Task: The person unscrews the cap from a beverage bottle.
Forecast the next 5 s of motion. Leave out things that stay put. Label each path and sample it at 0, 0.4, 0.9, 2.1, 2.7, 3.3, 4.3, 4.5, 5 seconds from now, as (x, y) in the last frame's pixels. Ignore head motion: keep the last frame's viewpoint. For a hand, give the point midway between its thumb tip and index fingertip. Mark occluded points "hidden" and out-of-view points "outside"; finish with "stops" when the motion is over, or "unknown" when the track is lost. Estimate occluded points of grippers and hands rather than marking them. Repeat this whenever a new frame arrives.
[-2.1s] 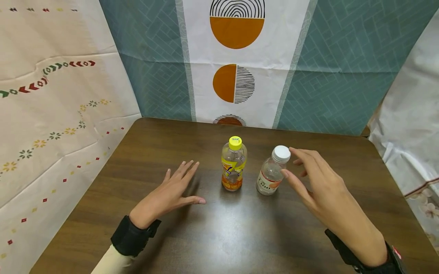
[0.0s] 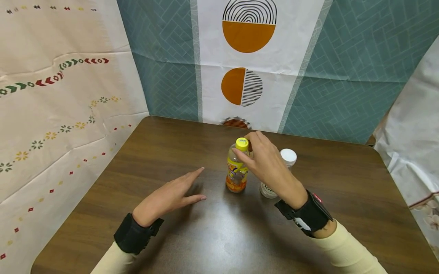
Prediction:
clear bottle with yellow and orange label: (237, 169) (237, 170) (233, 172) (221, 189) (220, 194) (222, 192) (223, 198) (224, 199) (223, 202)
yellow bottle cap: (242, 143) (242, 145) (240, 147) (227, 162) (224, 165) (228, 162) (236, 169) (238, 170) (239, 175)
left hand: (202, 183) (202, 182) (203, 183) (215, 193) (222, 200) (224, 198) (222, 206) (222, 208) (222, 211)
right hand: (238, 148) (238, 149) (235, 153) (222, 169) (219, 174) (224, 167) (232, 173) (233, 175) (233, 181)

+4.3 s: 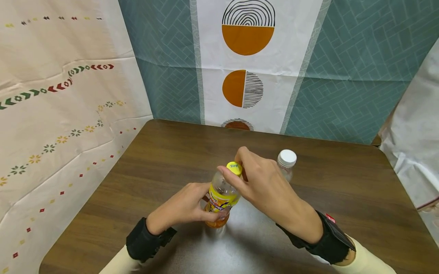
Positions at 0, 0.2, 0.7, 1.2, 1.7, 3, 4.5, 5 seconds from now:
clear bottle with yellow and orange label: (223, 198) (224, 199) (224, 203) (224, 208) (226, 211) (225, 199) (225, 196) (226, 201)
yellow bottle cap: (234, 168) (236, 170) (237, 174) (238, 179) (240, 183) (240, 170) (243, 170) (244, 172)
left hand: (222, 206) (222, 208) (221, 210) (221, 218) (222, 222) (221, 209) (222, 207) (222, 212)
right hand: (229, 172) (231, 174) (231, 180) (232, 185) (235, 190) (235, 172) (240, 175) (242, 181)

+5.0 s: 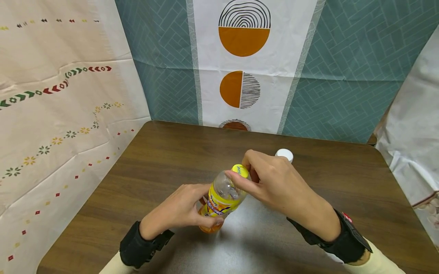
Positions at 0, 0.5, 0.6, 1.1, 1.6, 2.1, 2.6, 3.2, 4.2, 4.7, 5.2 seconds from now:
clear bottle with yellow and orange label: (223, 199) (223, 203) (223, 204) (224, 207) (223, 209) (223, 208) (221, 202) (221, 194) (221, 193) (222, 199) (222, 208)
yellow bottle cap: (240, 170) (239, 175) (239, 175) (240, 178) (239, 181) (237, 181) (236, 176) (237, 168) (238, 166) (238, 172) (240, 183)
left hand: (220, 211) (219, 215) (219, 215) (219, 219) (218, 222) (217, 220) (217, 214) (217, 204) (218, 204) (218, 211) (218, 219)
right hand: (238, 179) (237, 182) (236, 182) (239, 186) (237, 188) (235, 189) (231, 180) (230, 170) (234, 171) (233, 181) (234, 189)

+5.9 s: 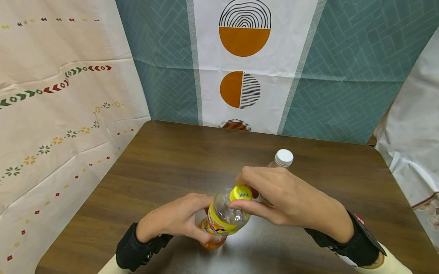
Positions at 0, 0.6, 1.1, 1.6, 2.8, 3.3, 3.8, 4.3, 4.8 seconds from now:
clear bottle with yellow and orange label: (224, 218) (224, 213) (223, 207) (223, 197) (221, 192) (223, 199) (223, 208) (223, 213) (223, 213)
yellow bottle cap: (241, 193) (240, 188) (239, 182) (240, 169) (242, 165) (242, 171) (243, 180) (242, 186) (242, 187)
left hand: (219, 228) (219, 225) (219, 220) (220, 209) (217, 204) (218, 212) (218, 222) (218, 226) (218, 227)
right hand: (236, 203) (235, 198) (234, 191) (236, 170) (239, 169) (239, 175) (241, 187) (238, 192) (239, 194)

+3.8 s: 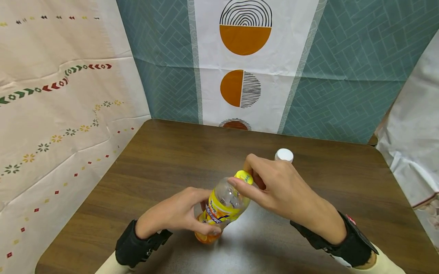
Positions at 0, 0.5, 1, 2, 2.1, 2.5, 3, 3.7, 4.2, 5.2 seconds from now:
clear bottle with yellow and orange label: (223, 207) (223, 212) (223, 212) (222, 189) (222, 188) (223, 186) (222, 185) (224, 186) (224, 193) (225, 198)
yellow bottle cap: (244, 178) (243, 184) (242, 185) (242, 162) (242, 161) (244, 161) (244, 161) (243, 161) (244, 169) (244, 174)
left hand: (218, 221) (218, 225) (218, 226) (218, 198) (218, 197) (217, 195) (217, 195) (218, 197) (220, 205) (221, 209)
right hand: (241, 185) (239, 190) (239, 193) (236, 165) (236, 163) (237, 162) (238, 164) (239, 164) (238, 174) (239, 178)

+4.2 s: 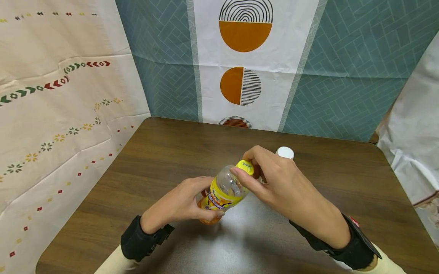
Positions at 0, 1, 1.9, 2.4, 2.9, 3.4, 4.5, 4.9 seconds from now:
clear bottle with yellow and orange label: (224, 193) (225, 198) (225, 191) (222, 185) (223, 184) (223, 183) (224, 185) (225, 189)
yellow bottle cap: (245, 167) (244, 173) (242, 168) (242, 159) (243, 158) (242, 157) (243, 160) (243, 164)
left hand: (220, 204) (221, 209) (220, 202) (218, 197) (219, 195) (218, 194) (219, 196) (221, 199)
right hand: (238, 172) (239, 177) (244, 162) (240, 159) (238, 159) (237, 160) (236, 165) (237, 168)

